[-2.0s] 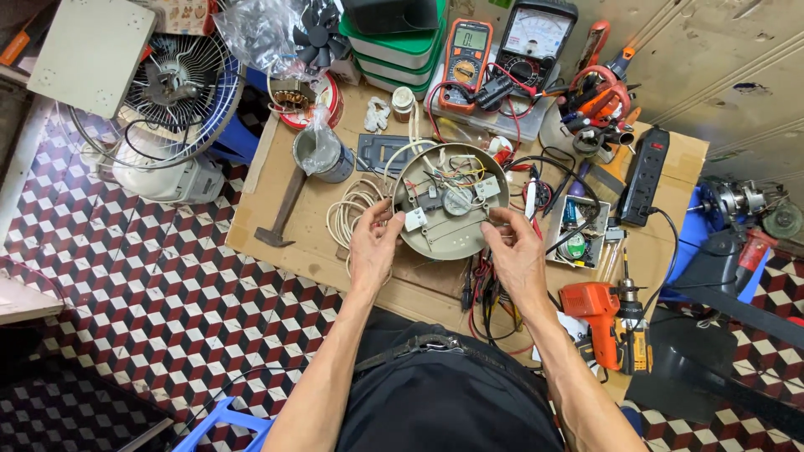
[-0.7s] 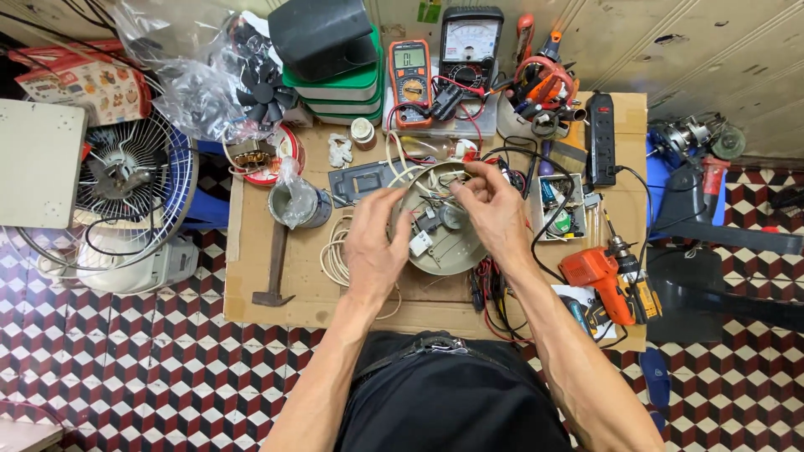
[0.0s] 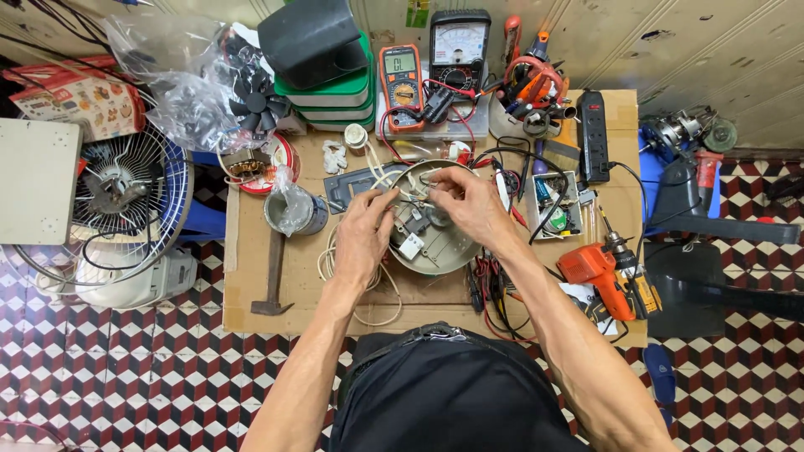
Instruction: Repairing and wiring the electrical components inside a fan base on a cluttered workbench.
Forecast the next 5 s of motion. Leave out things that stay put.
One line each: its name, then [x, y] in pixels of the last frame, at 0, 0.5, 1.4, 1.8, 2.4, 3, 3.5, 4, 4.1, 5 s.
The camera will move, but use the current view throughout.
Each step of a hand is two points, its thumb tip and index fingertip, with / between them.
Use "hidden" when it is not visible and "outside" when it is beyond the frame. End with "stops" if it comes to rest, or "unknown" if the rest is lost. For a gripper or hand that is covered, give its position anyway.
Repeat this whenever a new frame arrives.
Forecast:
round beige fan base with wiring: [436, 217] [435, 211] [435, 212] [438, 208] [445, 199] [442, 207] stops
left hand: [392, 214]/[394, 190] [391, 211]/[391, 189] [396, 214]/[390, 200] [402, 212]/[399, 177] [414, 188]/[410, 170] [402, 199]/[410, 181] [399, 202]/[407, 192] [398, 206]/[409, 193] stops
right hand: [434, 192]/[432, 179] [436, 203]/[431, 201] [451, 182]/[450, 182] [447, 167]/[448, 172] [448, 154]/[452, 156] [468, 186]/[461, 181] [467, 182]/[458, 180] [432, 171]/[442, 160] [437, 174]/[439, 162] [454, 187]/[463, 201]

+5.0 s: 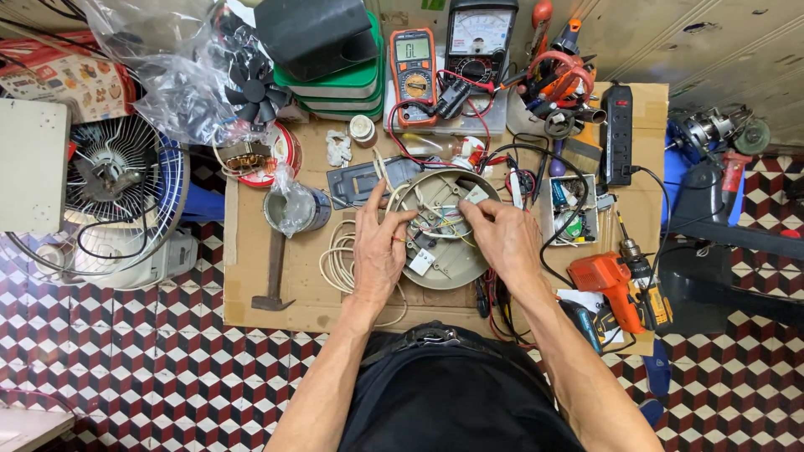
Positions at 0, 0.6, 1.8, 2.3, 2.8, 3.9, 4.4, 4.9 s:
left hand: [403, 227]/[412, 214] [396, 226]/[404, 211] [410, 231]/[399, 203] [444, 183]/[441, 154] [454, 157]/[451, 152] [463, 163]/[467, 157] [473, 175]/[473, 167] [470, 178]/[466, 168]
right hand: [463, 204]/[472, 217] [461, 204]/[465, 204] [475, 175]/[478, 174] [460, 174]/[462, 170] [449, 177]/[444, 173] [466, 181]/[463, 172] [492, 180]/[487, 165] [484, 178]/[484, 167]

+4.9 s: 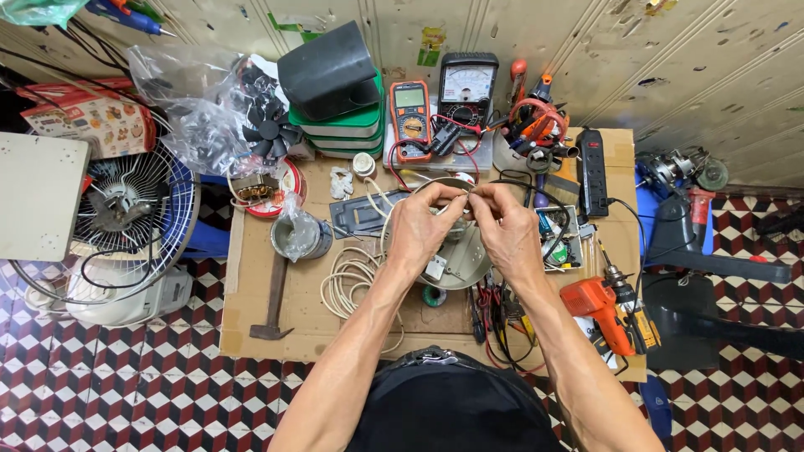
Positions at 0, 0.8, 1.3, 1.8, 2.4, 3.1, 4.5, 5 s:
left hand: [462, 199]/[459, 192] [455, 209]/[453, 202] [456, 212]/[453, 203] [458, 210]/[455, 204] [459, 198]/[457, 194] [448, 190]/[451, 188] [442, 193]/[451, 202] [442, 193]/[449, 195]
right hand: [473, 200]/[474, 192] [484, 204]/[486, 192] [467, 209]/[473, 198] [468, 210]/[474, 206] [477, 184]/[485, 184] [531, 178]/[530, 168] [470, 171]/[461, 178] [565, 245]/[559, 245]

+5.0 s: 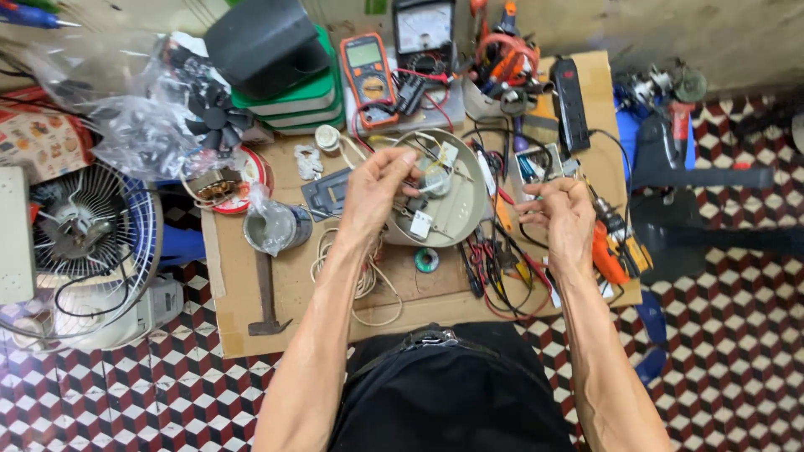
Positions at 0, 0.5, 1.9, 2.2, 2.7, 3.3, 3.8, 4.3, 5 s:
round beige fan base with wiring: [435, 190] [462, 184] [458, 175] [450, 187] stops
yellow-handled wire stripper: [516, 259] [516, 259] [528, 236] [730, 167] [496, 167] [470, 170] stops
left hand: [411, 158]/[419, 158] [432, 149]/[438, 151] [425, 141]/[425, 140] [420, 145]/[424, 147] [427, 151]/[431, 147] [437, 154]/[441, 153] [438, 162]/[440, 156] [433, 158]/[437, 153] [442, 164]/[443, 162]
right hand: [549, 188]/[544, 189] [498, 281]/[498, 276] [530, 245]/[530, 239] [707, 173]/[697, 164] [492, 177]/[479, 184] [471, 188]/[474, 150] [467, 193]/[477, 145] [468, 195]/[478, 151] [468, 195]/[480, 151]

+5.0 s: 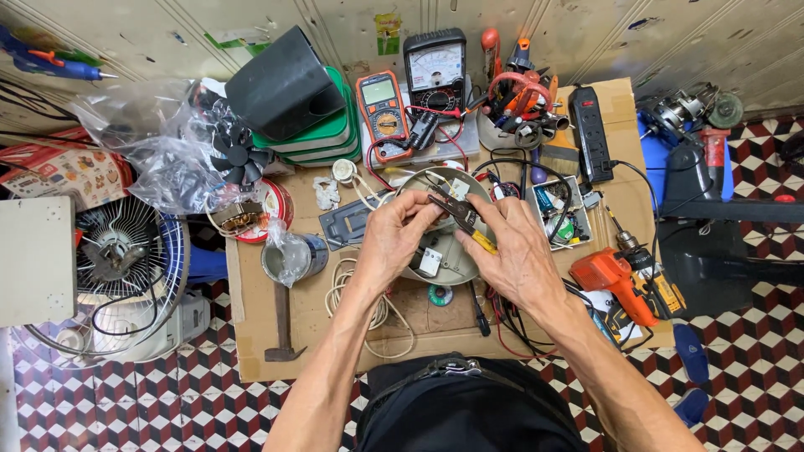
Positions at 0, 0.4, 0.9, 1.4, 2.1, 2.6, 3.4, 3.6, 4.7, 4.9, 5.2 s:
yellow-handled wire stripper: [464, 216] [466, 218] [468, 222] [481, 221] [471, 223] [469, 223] [473, 223] [474, 223] [515, 283] stops
left hand: [437, 208]/[440, 204] [439, 211]/[439, 206] [443, 215]/[443, 208] [436, 204]/[442, 196] [437, 210]/[441, 203] [436, 206]/[441, 202] [439, 206]/[441, 204] [441, 202]/[444, 204] [405, 197]/[411, 193] [398, 196]/[403, 191] [389, 197]/[394, 193]
right hand: [462, 239]/[474, 196] [461, 240]/[473, 201] [462, 238]/[479, 214] [477, 241]/[493, 215] [471, 242]/[480, 216] [465, 241]/[484, 213] [475, 237]/[487, 219] [472, 232]/[478, 218] [521, 259]/[527, 248] [474, 221]/[470, 208] [472, 210]/[468, 202]

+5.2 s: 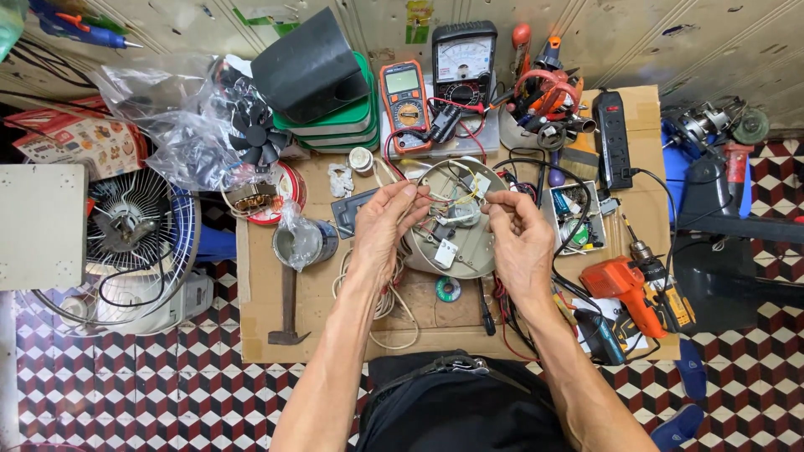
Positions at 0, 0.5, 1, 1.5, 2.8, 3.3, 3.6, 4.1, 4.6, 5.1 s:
left hand: [409, 189]/[413, 185] [409, 192]/[415, 188] [417, 193]/[420, 189] [413, 188]/[414, 183] [435, 213]/[438, 199] [445, 216]/[444, 209] [423, 209]/[422, 206] [400, 207]/[401, 206] stops
right hand: [494, 208]/[489, 200] [447, 249]/[435, 229] [473, 219]/[462, 220] [566, 440]/[538, 411] [466, 211]/[459, 215] [475, 211]/[467, 209] [473, 212]/[464, 212] [477, 221]/[476, 209] [436, 223]/[433, 214] [451, 216]/[446, 213]

